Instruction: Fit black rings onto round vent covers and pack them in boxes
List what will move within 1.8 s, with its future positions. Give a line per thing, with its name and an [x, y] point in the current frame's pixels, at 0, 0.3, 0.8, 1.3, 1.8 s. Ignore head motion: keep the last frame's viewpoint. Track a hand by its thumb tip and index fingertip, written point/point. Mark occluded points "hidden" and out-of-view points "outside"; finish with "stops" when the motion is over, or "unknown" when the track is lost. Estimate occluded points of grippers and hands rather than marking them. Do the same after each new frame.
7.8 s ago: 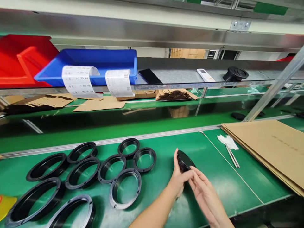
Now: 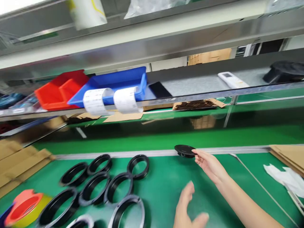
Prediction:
round black vent cover: [186, 151] [182, 205] [187, 226] outside outside
left hand: [210, 221]/[194, 184] [169, 192]/[181, 184] [169, 207]/[188, 195] [176, 206]/[193, 192] [174, 196]/[196, 194]
right hand: [196, 151]/[194, 150] outside/[170, 225] outside [202, 227]/[192, 212] [215, 221]/[196, 209]

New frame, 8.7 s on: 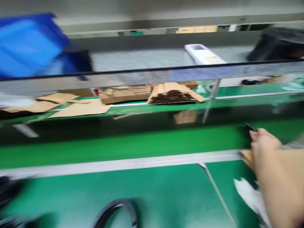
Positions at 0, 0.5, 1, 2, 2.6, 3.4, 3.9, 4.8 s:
round black vent cover: [252, 128] [198, 172] hidden outside outside outside outside hidden

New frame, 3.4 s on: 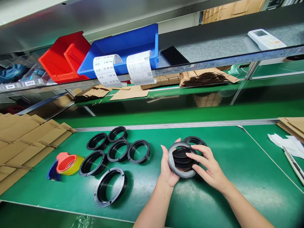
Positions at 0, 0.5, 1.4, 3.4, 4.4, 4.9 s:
round black vent cover: [183, 160] [183, 156] [200, 170] [203, 174] [197, 168] [193, 164]
left hand: [163, 145]/[179, 140] [163, 146]/[176, 141] [189, 164]/[192, 150] [200, 182]/[191, 160] unknown
right hand: [194, 165]/[188, 155] [193, 173]/[186, 155] [211, 150]/[202, 149] [209, 173]/[207, 177] [202, 169]/[203, 169] [198, 176]/[195, 175]

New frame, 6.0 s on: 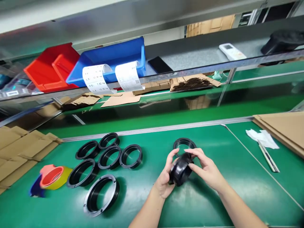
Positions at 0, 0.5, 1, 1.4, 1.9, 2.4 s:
round black vent cover: [181, 169] [172, 161] [174, 164] [176, 162] [173, 161] [171, 160]
left hand: [170, 174]/[179, 152] [156, 175]/[170, 148] [160, 165]/[171, 156] [160, 161]/[170, 152] [158, 163]/[168, 150] [158, 163]/[164, 151]
right hand: [190, 164]/[185, 151] [186, 166]/[183, 164] [183, 166]/[175, 155] [189, 161]/[178, 154] [192, 159]/[180, 154] [186, 170]/[175, 153]

